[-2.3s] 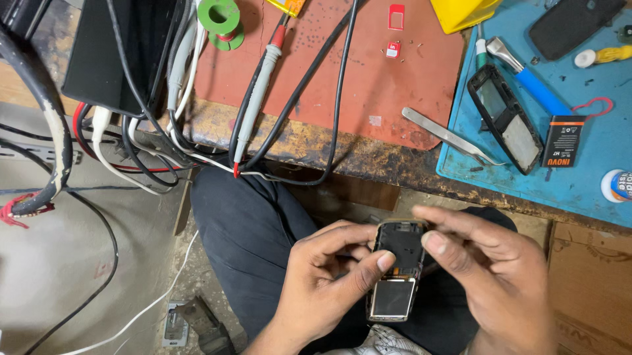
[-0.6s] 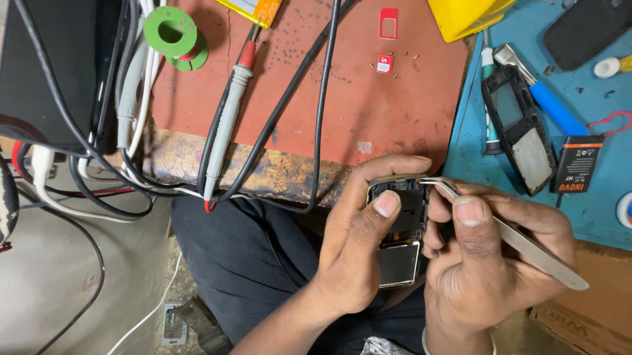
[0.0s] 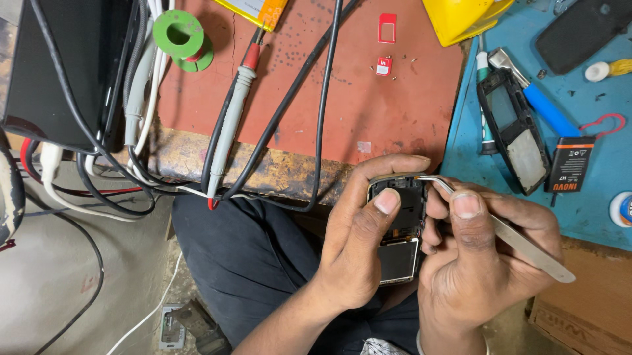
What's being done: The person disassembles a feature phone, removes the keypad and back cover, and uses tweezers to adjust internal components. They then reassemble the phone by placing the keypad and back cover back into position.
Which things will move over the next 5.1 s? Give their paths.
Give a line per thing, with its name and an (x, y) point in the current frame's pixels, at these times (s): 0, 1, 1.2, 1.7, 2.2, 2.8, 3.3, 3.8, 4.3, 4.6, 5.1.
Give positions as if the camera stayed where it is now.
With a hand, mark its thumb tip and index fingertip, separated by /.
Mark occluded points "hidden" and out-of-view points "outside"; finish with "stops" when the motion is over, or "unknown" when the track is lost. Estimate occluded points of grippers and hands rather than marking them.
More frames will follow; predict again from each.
opened feature phone body: (397, 231) (392, 238) (387, 239) (378, 253) (360, 274) (391, 314) (378, 324) (390, 322) (390, 328) (394, 334) (394, 338)
curved metal tweezers: (502, 230) (526, 246) (608, 283) (607, 134) (605, 134) stops
left hand: (389, 197)/(416, 170) (410, 202)/(416, 174) (400, 198)/(405, 174) (383, 205)/(387, 173) (292, 214)/(368, 183) (301, 253)/(414, 217) (279, 240)/(401, 220) (297, 243)/(419, 227) (376, 274)/(424, 235) (334, 289)/(425, 215) (319, 314)/(423, 211)
right hand: (467, 202)/(487, 204) (512, 228)/(516, 221) outside (622, 148)/outside (502, 173)/(558, 123) outside/(483, 247) outside/(404, 335) (490, 284)/(523, 265) (428, 323)/(473, 278) (384, 332)/(424, 285) (384, 334)/(424, 285)

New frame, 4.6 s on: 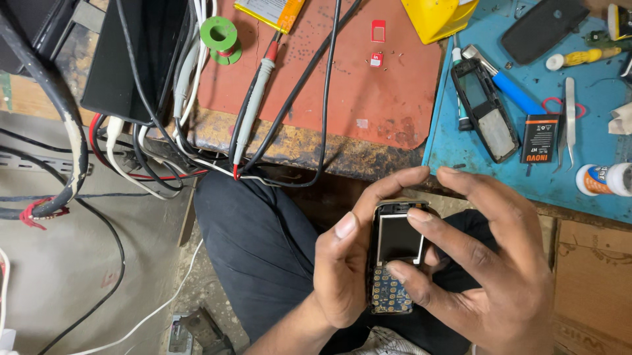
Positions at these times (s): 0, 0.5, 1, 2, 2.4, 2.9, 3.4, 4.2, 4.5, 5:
opened feature phone body: (397, 257) (397, 259) (399, 263) (364, 240) (346, 227) (369, 210) (375, 212) (391, 200) (383, 198) (392, 200)
left hand: (349, 212)/(420, 173) (339, 220)/(418, 171) (347, 224)/(419, 177) (319, 198)/(375, 170) (297, 191)/(351, 169) (325, 178)/(370, 162) (374, 211)/(374, 177) (399, 205)/(382, 169) (389, 204)/(371, 167) (400, 204)/(381, 168)
right hand: (390, 264)/(418, 211) (389, 264)/(418, 214) (389, 267)/(414, 213) (522, 181)/(532, 166) outside outside outside outside outside (606, 181)/(631, 183)

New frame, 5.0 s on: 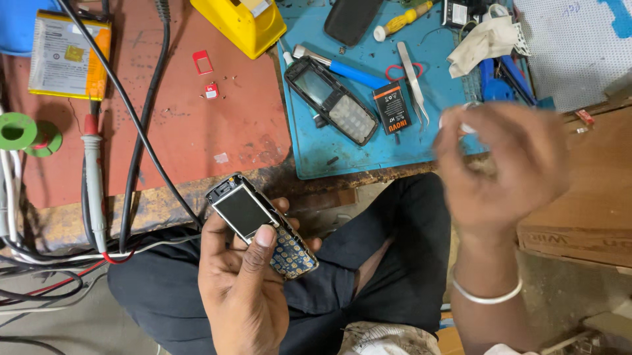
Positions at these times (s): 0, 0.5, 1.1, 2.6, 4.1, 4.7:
opened feature phone body: (263, 227) (269, 222) (271, 219) (262, 208) (258, 219) (268, 217)
silver keypad dome sheet: (468, 123) (346, 223) (329, 231) (303, 237) (282, 252) (285, 251)
left hand: (266, 231)/(244, 198) (294, 237)/(279, 191) (315, 253)/(311, 241) (270, 289)/(204, 164) (268, 271)/(205, 176) (274, 276)/(211, 182)
right hand: (450, 120)/(463, 118) (374, 232)/(380, 238) (364, 232)/(365, 210) (322, 239)/(324, 223) (308, 248)/(316, 226) (310, 245)/(326, 206)

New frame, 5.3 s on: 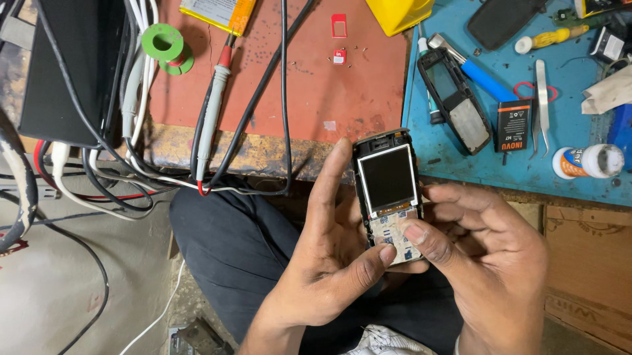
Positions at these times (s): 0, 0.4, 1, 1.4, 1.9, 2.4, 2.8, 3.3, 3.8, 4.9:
opened feature phone body: (391, 199) (381, 190) (380, 188) (381, 185) (389, 190) (383, 189) (379, 194) (375, 201) (372, 208) (374, 222)
silver keypad dome sheet: (397, 237) (391, 228) (391, 226) (390, 223) (400, 228) (394, 228) (391, 232) (392, 238) (392, 248) (398, 262)
left hand: (384, 256)/(346, 146) (374, 246)/(328, 137) (379, 238)/(326, 126) (383, 237)/(331, 127) (378, 230)/(337, 129) (378, 210)/(384, 160) (384, 224)/(398, 181) (383, 229)/(403, 206) (378, 240)/(398, 213) (372, 255)/(391, 218)
right hand: (415, 229)/(433, 191) (429, 234)/(428, 199) (443, 250)/(428, 224) (429, 248)/(423, 219) (428, 250)/(425, 220) (424, 256)/(420, 222) (421, 259)/(419, 226) (442, 250)/(431, 226) (414, 271)/(434, 233) (429, 276)/(445, 257)

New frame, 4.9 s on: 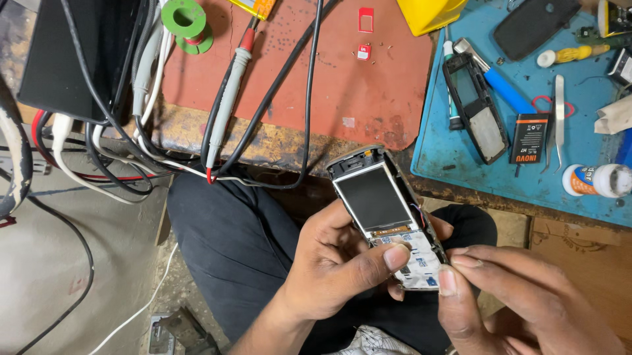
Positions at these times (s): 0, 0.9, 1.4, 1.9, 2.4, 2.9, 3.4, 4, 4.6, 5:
opened feature phone body: (389, 219) (362, 203) (357, 202) (363, 190) (359, 188) (368, 178) (393, 169) (393, 168) (378, 172) (363, 181)
silver keypad dome sheet: (412, 260) (383, 237) (375, 233) (390, 218) (389, 214) (397, 206) (418, 202) (416, 200) (403, 208) (401, 205)
black phone front cover with keypad: (475, 108) (475, 108) (475, 108) (475, 108) (475, 108) (475, 108) (503, 101) (550, 126) (452, 128) (442, 127)
left hand: (393, 251)/(412, 215) (409, 240)/(386, 200) (400, 230)/(376, 199) (346, 201)/(365, 158) (346, 207)/(360, 157) (352, 194)/(362, 136) (377, 186)/(397, 143) (377, 184)/(399, 145) (353, 194)/(383, 146) (356, 220)/(366, 146)
right hand: (437, 276)/(454, 258) (436, 279)/(467, 245) (421, 268)/(445, 236) (446, 245)/(459, 217) (499, 212)/(523, 195) (561, 179)/(584, 151) (493, 140)/(541, 93) (546, 162)/(575, 126) (459, 153)/(490, 125) (414, 255)/(443, 229)

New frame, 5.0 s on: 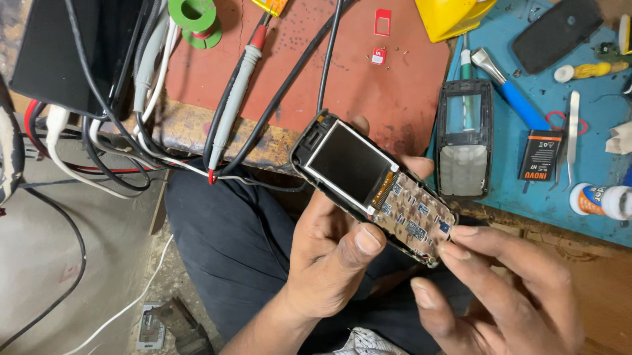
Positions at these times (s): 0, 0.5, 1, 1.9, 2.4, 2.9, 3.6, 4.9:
opened feature phone body: (373, 189) (362, 194) (354, 210) (350, 218) (352, 220) (349, 200) (415, 246) (360, 245)
silver keypad dome sheet: (415, 219) (411, 216) (408, 231) (406, 237) (408, 240) (395, 231) (421, 278) (369, 278)
black phone front cover with keypad: (464, 139) (464, 139) (464, 139) (464, 139) (464, 139) (469, 139) (601, 144) (444, 260)
left hand: (368, 234)/(379, 153) (372, 249)/(343, 140) (364, 270)/(326, 146) (355, 276)/(320, 149) (356, 278)/(324, 146) (341, 254)/(357, 177) (407, 265)/(422, 211) (356, 232)/(372, 208)
right hand: (419, 268)/(453, 245) (435, 261)/(439, 255) (431, 277)/(447, 278) (425, 279)/(447, 291) (410, 282)/(451, 280) (461, 174)/(522, 145) (553, 197)/(570, 173) (444, 289)/(450, 236)

